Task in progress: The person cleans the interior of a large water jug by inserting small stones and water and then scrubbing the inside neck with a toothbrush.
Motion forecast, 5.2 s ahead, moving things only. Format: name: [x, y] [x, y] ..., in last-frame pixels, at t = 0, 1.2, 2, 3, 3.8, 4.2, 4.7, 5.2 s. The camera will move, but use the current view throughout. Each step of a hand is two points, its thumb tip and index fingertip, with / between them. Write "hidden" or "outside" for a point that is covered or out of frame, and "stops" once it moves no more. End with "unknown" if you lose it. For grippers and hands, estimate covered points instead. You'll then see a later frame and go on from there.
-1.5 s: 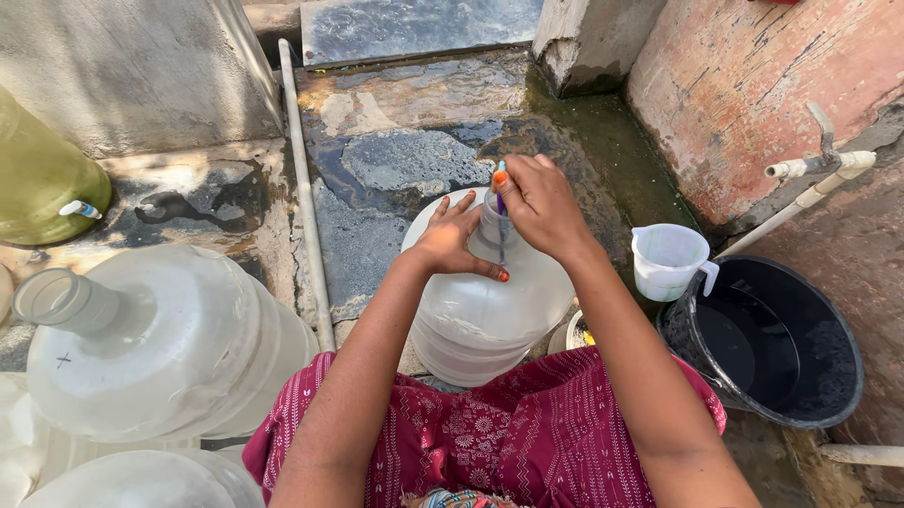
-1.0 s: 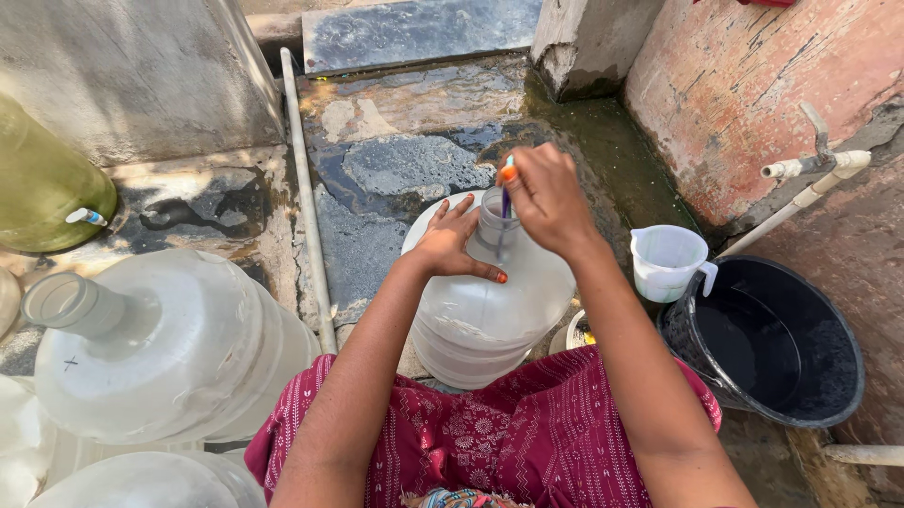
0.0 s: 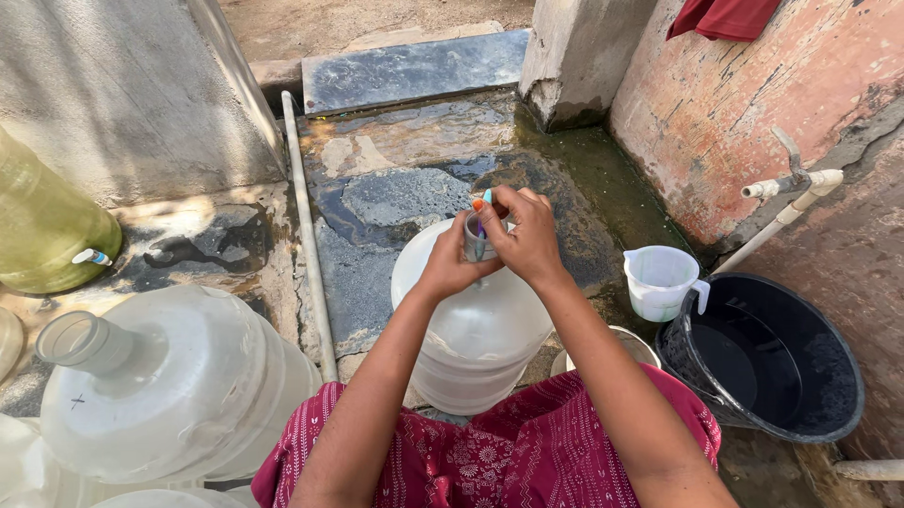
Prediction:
purple and teal toothbrush: [483, 234] [471, 238] [533, 189] [508, 200] [479, 229] [507, 201] [525, 188] [513, 196]
left hand: [503, 262]/[484, 218] [499, 269]/[487, 216] [468, 274]/[493, 224] stops
right hand: [480, 206]/[489, 212] [466, 197]/[474, 205] [556, 155]/[543, 170] [511, 176]/[510, 187] [480, 184]/[490, 201] [518, 165]/[517, 182] [547, 149]/[533, 165] [519, 164]/[517, 185]

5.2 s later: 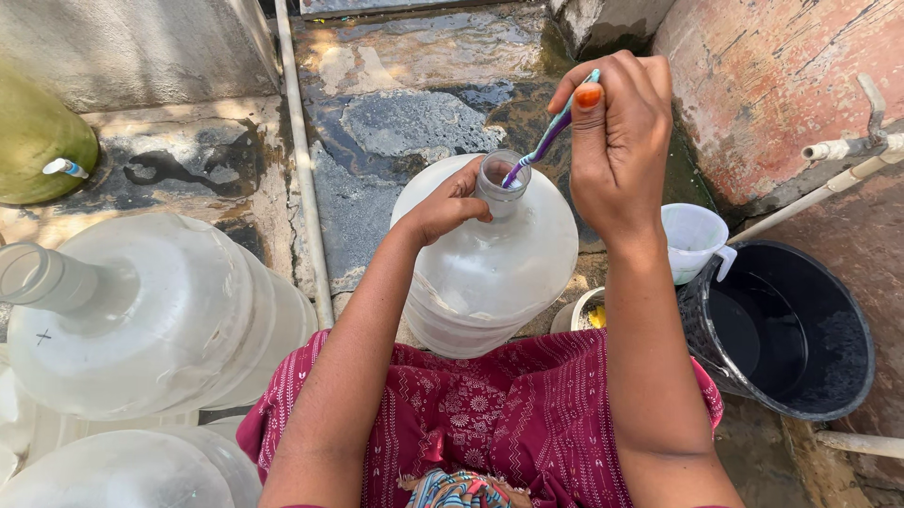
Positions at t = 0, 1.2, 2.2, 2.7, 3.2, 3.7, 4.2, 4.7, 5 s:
purple and teal toothbrush: [551, 134] [539, 150] [540, 151] [503, 166] [502, 177] [510, 175] [510, 175] [518, 161] [547, 150]
left hand: [485, 215]/[508, 169] [485, 218]/[508, 164] [512, 219]/[495, 148] [516, 217]/[501, 152] [513, 218]/[508, 161] [508, 221]/[510, 165] stops
right hand: [567, 92]/[558, 120] [548, 118]/[543, 130] [549, 114]/[548, 131] [510, 124]/[511, 134] [510, 132]/[517, 146] [515, 134]/[519, 141] [516, 133]/[521, 148] [528, 126]/[530, 134] [558, 119]/[553, 134]

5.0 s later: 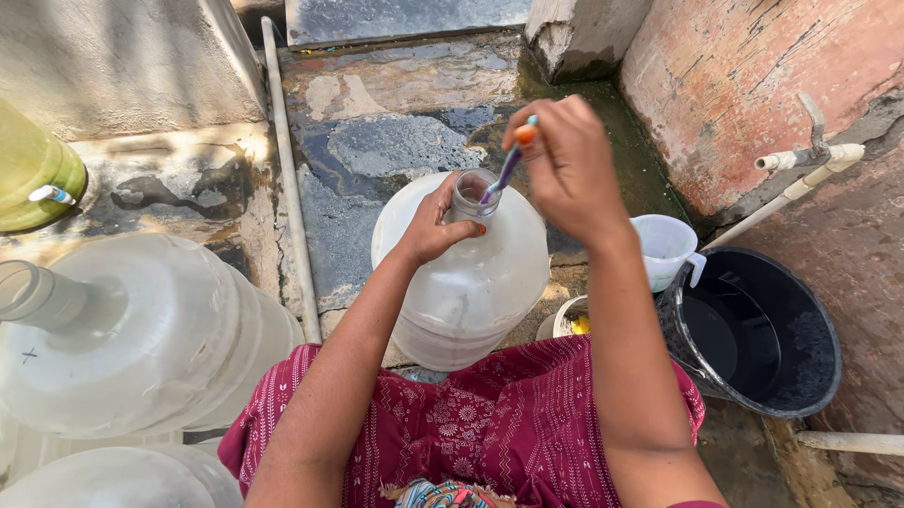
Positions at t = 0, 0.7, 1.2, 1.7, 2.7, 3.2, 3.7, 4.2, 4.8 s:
purple and teal toothbrush: [510, 164] [514, 163] [481, 198] [525, 155] [491, 180] [491, 186] [473, 188] [484, 189] [464, 189]
left hand: [480, 231]/[482, 186] [508, 231]/[455, 165] [488, 240]/[468, 167] [460, 237]/[486, 184] [458, 239]/[485, 188] [457, 238]/[484, 189] [452, 238]/[479, 181] [453, 239]/[478, 182] [461, 235]/[482, 180]
right hand: [518, 136]/[516, 149] [526, 137]/[523, 146] [476, 166]/[490, 171] [540, 116]/[535, 136] [496, 144]/[497, 154] [492, 151]/[493, 153] [479, 163]/[478, 160] [481, 163]/[482, 160] [464, 152]/[474, 158]

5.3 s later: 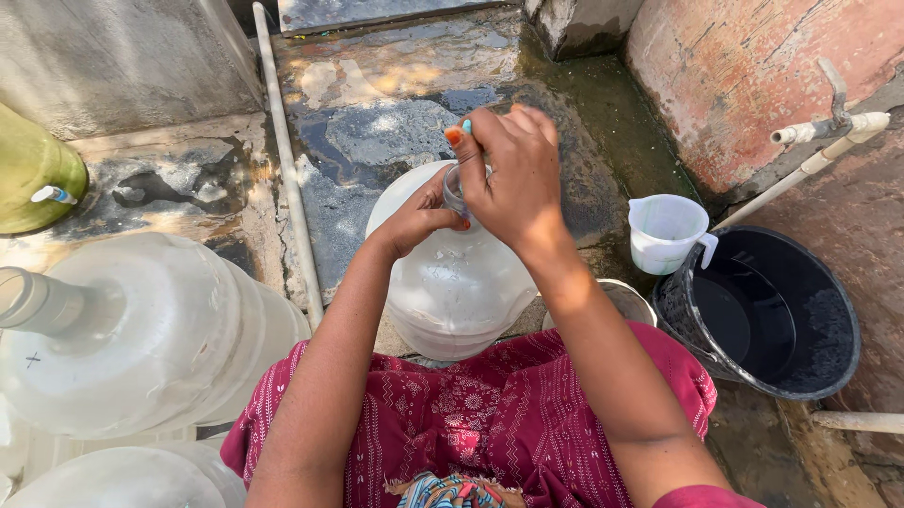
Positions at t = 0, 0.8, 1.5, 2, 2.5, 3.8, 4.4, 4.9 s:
purple and teal toothbrush: [465, 169] [501, 143] [458, 182] [464, 175] [495, 151] [484, 181] [484, 175] [481, 187]
left hand: [461, 226]/[478, 176] [462, 224]/[479, 174] [491, 218]/[465, 159] [481, 231]/[482, 171] [479, 228]/[481, 167] [461, 249]/[459, 170] [487, 211]/[465, 152] [499, 218]/[477, 161]
right hand: [458, 126]/[472, 139] [522, 101]/[513, 112] [455, 146]/[461, 150] [462, 134]/[469, 149] [512, 111]/[506, 134] [490, 144]/[491, 159] [487, 143]/[489, 156] [482, 148]/[487, 163]

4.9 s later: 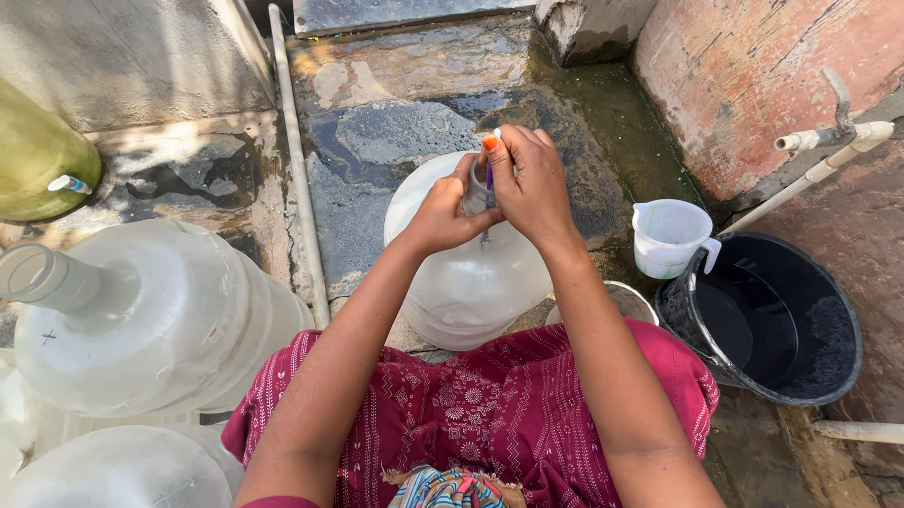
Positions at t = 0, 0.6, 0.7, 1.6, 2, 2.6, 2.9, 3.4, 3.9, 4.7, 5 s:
purple and teal toothbrush: [490, 181] [517, 138] [487, 156] [511, 139] [504, 142] [514, 147] [469, 164] [460, 165] stops
large clear plastic water jug: [470, 255] [467, 256] [463, 259] [466, 250] [465, 250] [468, 250] [467, 253] [465, 253] [468, 254] [459, 263] [461, 271]
left hand: [507, 214]/[487, 157] [496, 215]/[486, 174] [494, 214]/[484, 164] [491, 218]/[489, 171] [489, 217]/[484, 169] [489, 219]/[486, 169] [487, 220]/[484, 164] [486, 220]/[483, 167] [491, 222]/[476, 152] [493, 205]/[457, 165] [491, 216]/[467, 146]
right hand: [492, 142]/[497, 158] [549, 95]/[534, 115] [503, 114]/[498, 128] [521, 103]/[518, 124] [511, 113]/[509, 129] [522, 127]/[523, 137] [476, 145]/[471, 144] [462, 159]/[464, 155] [467, 159]/[471, 152] [470, 168]/[476, 160] [465, 166]/[472, 165]

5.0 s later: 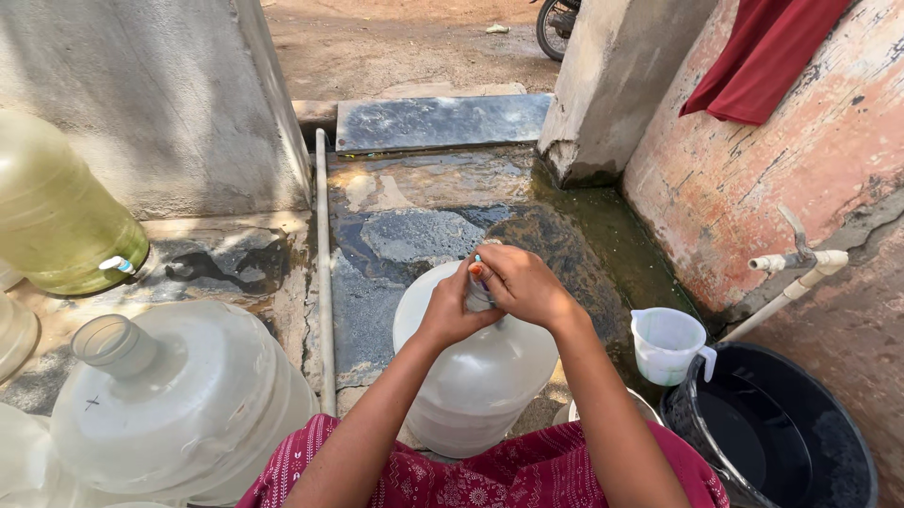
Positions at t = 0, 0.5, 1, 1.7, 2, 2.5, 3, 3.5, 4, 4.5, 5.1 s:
purple and teal toothbrush: [477, 271] [486, 284] [511, 260] [499, 285] [496, 283] [529, 257] [497, 279] [503, 267] [499, 271] [501, 267] [497, 274]
large clear plastic water jug: [473, 361] [475, 363] [476, 361] [482, 349] [482, 345] [483, 344] [483, 349] [482, 348] [484, 349] [481, 352] [473, 360]
left hand: [501, 311]/[481, 250] [503, 317]/[493, 261] [504, 314]/[492, 273] [505, 318]/[495, 281] [505, 318]/[500, 273] [506, 318]/[495, 284] stops
right hand: [481, 267]/[487, 266] [482, 261]/[487, 259] [516, 226]/[513, 242] [498, 248]/[494, 262] [494, 249]/[491, 265] [546, 227]/[528, 238] [490, 246]/[493, 260] [505, 234]/[502, 253] [498, 238]/[498, 258] [499, 236]/[501, 253] [497, 246]/[497, 258]

